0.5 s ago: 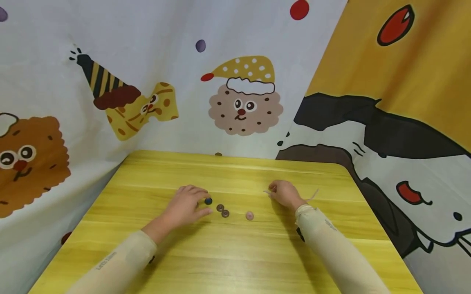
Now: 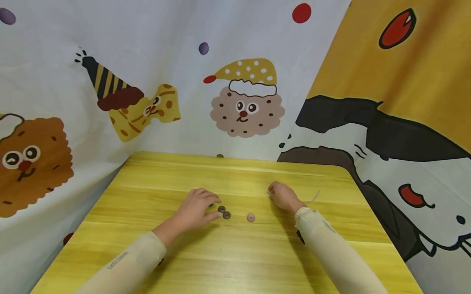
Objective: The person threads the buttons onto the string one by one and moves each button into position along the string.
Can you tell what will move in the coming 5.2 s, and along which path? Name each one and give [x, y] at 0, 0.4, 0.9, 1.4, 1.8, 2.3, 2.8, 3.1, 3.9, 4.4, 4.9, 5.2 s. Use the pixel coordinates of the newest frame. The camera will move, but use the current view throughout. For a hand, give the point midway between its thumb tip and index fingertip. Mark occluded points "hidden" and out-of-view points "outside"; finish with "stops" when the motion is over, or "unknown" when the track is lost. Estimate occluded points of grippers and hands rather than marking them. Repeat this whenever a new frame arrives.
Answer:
thin pale string: [309, 202] [309, 202] [311, 202] [310, 201] [310, 202] [306, 201] [292, 200] [289, 200] stops
pink button: [251, 217] [251, 217] [251, 217] [251, 217] [252, 218] [254, 213] [246, 183] [246, 182] [248, 182] stops
left hand: [222, 210] [230, 212] [245, 216] [253, 222] [255, 223] [257, 214] [247, 184] [246, 182] [249, 183] stops
right hand: [270, 193] [274, 200] [275, 203] [274, 204] [274, 204] [270, 200] [256, 190] [254, 187] stops

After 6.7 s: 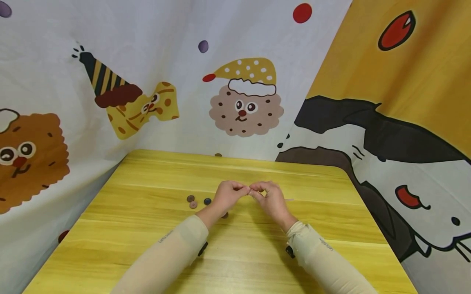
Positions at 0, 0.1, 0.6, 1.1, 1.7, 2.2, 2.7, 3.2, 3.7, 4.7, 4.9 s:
thin pale string: [286, 199] [286, 199] [285, 200] [264, 196] [267, 196] [268, 198] [269, 197] [270, 199] [271, 198] [285, 200] [286, 200]
pink button: [249, 189] [249, 189] [251, 194] [256, 195] [282, 200] [288, 202] [295, 200] stops
left hand: [250, 189] [250, 189] [251, 192] [247, 190] [245, 192] [245, 193] [243, 193] [245, 194] [246, 190] [224, 192] [223, 210]
right hand: [250, 191] [250, 191] [249, 194] [256, 199] [283, 201] [288, 203] [294, 201] [298, 201] [251, 192] [250, 196] [251, 198]

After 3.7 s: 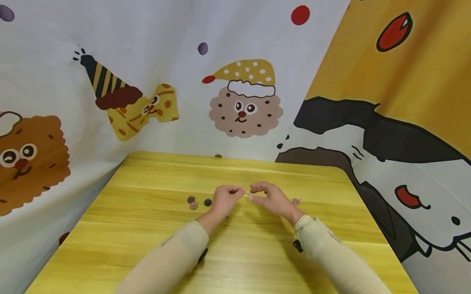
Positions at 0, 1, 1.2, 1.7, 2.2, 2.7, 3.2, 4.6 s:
thin pale string: [271, 198] [285, 201] stops
brown button: [225, 216] [225, 216] [225, 216] [225, 214] [225, 215] [231, 194] [237, 191] [243, 192]
left hand: [245, 191] [224, 192] [223, 211] [227, 217] [228, 218] [235, 197] [239, 190] [242, 191]
right hand: [251, 192] [250, 197] [251, 198] [251, 201] [250, 202] [251, 200] stops

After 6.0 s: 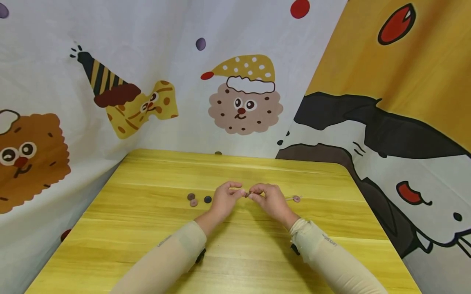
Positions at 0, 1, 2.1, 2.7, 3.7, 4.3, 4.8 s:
thin pale string: [286, 198] [284, 197] [268, 195] [269, 197] [286, 198] stops
brown button: [247, 194] [249, 196] [290, 197] stops
left hand: [245, 189] [246, 190] [245, 189] [246, 189] [235, 188] [222, 209] [223, 209]
right hand: [250, 196] [246, 198] [289, 198] [292, 195] [252, 196] [250, 201] [249, 202]

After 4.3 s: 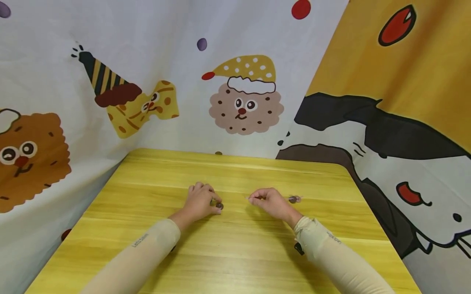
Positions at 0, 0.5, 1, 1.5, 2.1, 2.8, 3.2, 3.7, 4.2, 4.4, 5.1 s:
thin pale string: [286, 198] [286, 199] [285, 198] [285, 198] [285, 197] [284, 198] [283, 197] [283, 197] [282, 197] [266, 196] [266, 195]
brown button: [219, 206] [220, 206] [237, 192] [241, 193] [245, 193] [248, 194] [245, 197] [247, 196] [249, 198] [254, 197] [290, 198]
left hand: [222, 209] [223, 209] [235, 192] [240, 193] [244, 195] [247, 194] [243, 194] [245, 192] stops
right hand: [251, 202] [249, 203] [249, 200] [249, 199] [250, 197] [249, 196] [248, 200] [247, 197] [247, 199] [253, 199] [290, 199]

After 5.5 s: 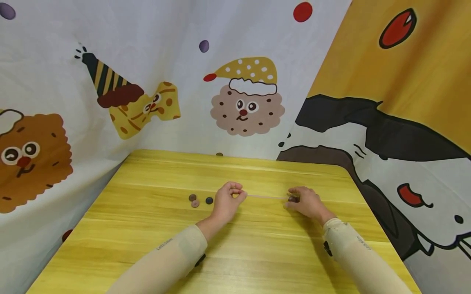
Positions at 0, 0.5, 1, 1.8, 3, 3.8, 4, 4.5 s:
thin pale string: [268, 197] [282, 198] [286, 198] [288, 197] [285, 198] stops
dark navy button: [209, 200] [209, 200] [209, 200] [209, 200] [209, 199] [218, 187] [225, 185] [235, 189]
left hand: [246, 192] [247, 191] [247, 189] [202, 186] [213, 203] [218, 187] [224, 185] [235, 188]
right hand: [288, 196] [247, 196] [252, 196] [255, 197] [253, 201] [251, 200] [251, 199] [247, 196]

